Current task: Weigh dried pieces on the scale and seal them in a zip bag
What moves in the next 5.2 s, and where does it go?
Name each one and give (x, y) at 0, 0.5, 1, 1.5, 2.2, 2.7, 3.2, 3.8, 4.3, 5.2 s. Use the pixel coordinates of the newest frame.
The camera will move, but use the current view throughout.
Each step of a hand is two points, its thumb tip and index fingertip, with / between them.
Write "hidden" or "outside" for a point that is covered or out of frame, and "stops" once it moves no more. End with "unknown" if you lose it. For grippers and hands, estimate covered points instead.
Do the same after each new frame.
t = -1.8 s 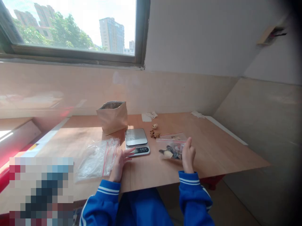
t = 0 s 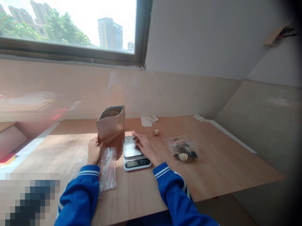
brown paper pouch: (112, 126) (112, 126) (112, 126) (112, 126) (115, 129) (120, 140) (118, 141) (118, 138) (116, 136) (116, 133)
pale curled dried peel: (156, 132) (154, 132) (153, 133) (137, 139) stops
right hand: (137, 142)/(134, 132) (153, 133)/(152, 126) (152, 133)/(153, 129) (148, 136)/(143, 132) (148, 137)/(142, 130) (122, 146)/(119, 143) unknown

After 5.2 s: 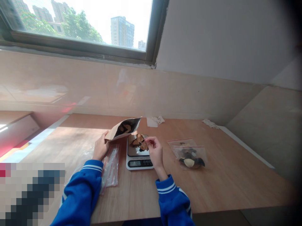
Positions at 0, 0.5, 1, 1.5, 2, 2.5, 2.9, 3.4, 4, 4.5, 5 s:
brown paper pouch: (121, 130) (121, 130) (121, 129) (119, 124) (114, 119) stops
triangular dried peel: (136, 142) (135, 149) (136, 149) (136, 149) (136, 149) (136, 149) (136, 149) (136, 149) (136, 149) (136, 149) (149, 141)
tan dark-edged dried peel: (144, 146) (147, 147) (150, 148) (152, 149) (153, 151) (152, 151) (148, 149) (150, 150) hidden hidden hidden
right hand: (147, 140)/(146, 142) (142, 147)/(139, 144) (151, 142)/(150, 141) (155, 142)/(155, 142) (155, 144)/(155, 143) (155, 145)/(154, 145) (155, 146)/(153, 144) (157, 146)/(153, 145) (151, 146)/(150, 143) (137, 155)/(137, 149) (150, 145)/(150, 142)

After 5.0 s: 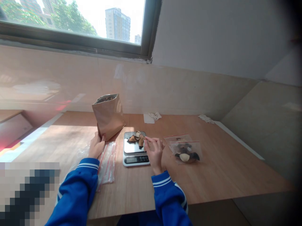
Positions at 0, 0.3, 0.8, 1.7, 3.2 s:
brown paper pouch: (108, 117) (108, 117) (108, 117) (108, 117) (116, 122)
triangular dried peel: (144, 137) (156, 135) (154, 141) hidden hidden
right hand: (146, 142)/(146, 139) (159, 139)/(159, 137) (156, 141)/(154, 142) (154, 141)/(147, 143) (145, 139)/(142, 131)

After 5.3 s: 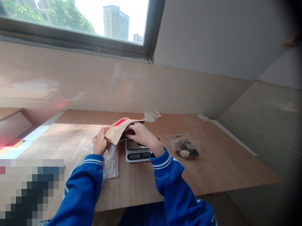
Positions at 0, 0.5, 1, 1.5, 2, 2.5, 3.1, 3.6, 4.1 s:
brown paper pouch: (120, 129) (119, 122) (113, 115) stops
brown dried peel: (141, 138) (141, 138) (141, 138) (141, 138) (141, 138) (141, 138) (141, 138) (142, 138) (164, 139)
small oval dried peel: hidden (142, 123) (134, 145) stops
left hand: (111, 135)/(110, 129) (111, 135)/(108, 129) (110, 132)/(106, 131) (108, 132)/(105, 131) (109, 132)/(102, 127) stops
right hand: (126, 134)/(124, 133) (144, 127)/(142, 124) (133, 146)/(133, 146) (155, 140)/(150, 138) (159, 143)/(155, 140) (156, 142)/(152, 139) (144, 142)/(145, 137) (144, 141)/(145, 137) (164, 140)/(165, 136)

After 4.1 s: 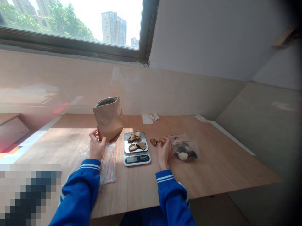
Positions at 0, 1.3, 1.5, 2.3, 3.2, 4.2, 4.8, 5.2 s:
brown paper pouch: (109, 118) (109, 118) (109, 118) (109, 118) (109, 118) (109, 118) (120, 128) (119, 134)
triangular dried peel: (153, 142) (147, 138) (144, 139) (142, 140) stops
tan dark-edged dried peel: (142, 146) (142, 146) (142, 146) (142, 146) (141, 145) (150, 147) stops
left hand: (105, 136)/(98, 130) (106, 137)/(98, 130) (106, 137)/(98, 130) (106, 137)/(99, 131) (106, 137)/(98, 131) (108, 138)/(103, 133) (106, 140)/(107, 133) (107, 140)/(107, 134)
right hand: (162, 142)/(163, 138) (150, 142)/(149, 139) (148, 142)/(146, 139) (157, 142)/(153, 141) (143, 148)/(144, 143) (157, 144)/(153, 140) (133, 138)/(128, 131) (124, 142)/(119, 143)

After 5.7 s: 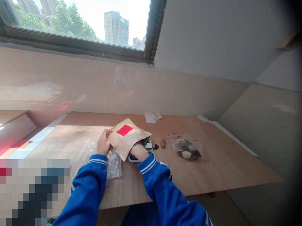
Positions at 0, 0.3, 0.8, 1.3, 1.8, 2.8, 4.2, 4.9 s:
brown paper pouch: (126, 137) (125, 137) (124, 130) (116, 116) (118, 119) (119, 116) stops
empty clear zip bag: (112, 163) (112, 163) (112, 163) (112, 163) (112, 163) (112, 163) (119, 145) (116, 148)
tan dark-edged dried peel: (154, 144) (154, 144) (154, 144) (154, 144) (154, 144) (161, 145) hidden hidden
dark curled dried peel: hidden hidden (134, 134) (145, 145) (146, 144) (146, 144) (146, 144) (141, 136)
left hand: (112, 138)/(112, 132) (112, 138)/(112, 132) (114, 137)/(112, 131) (112, 134)/(108, 132) (111, 135)/(105, 128) (109, 151)/(109, 148) (118, 143)/(118, 144) (109, 144)/(112, 142)

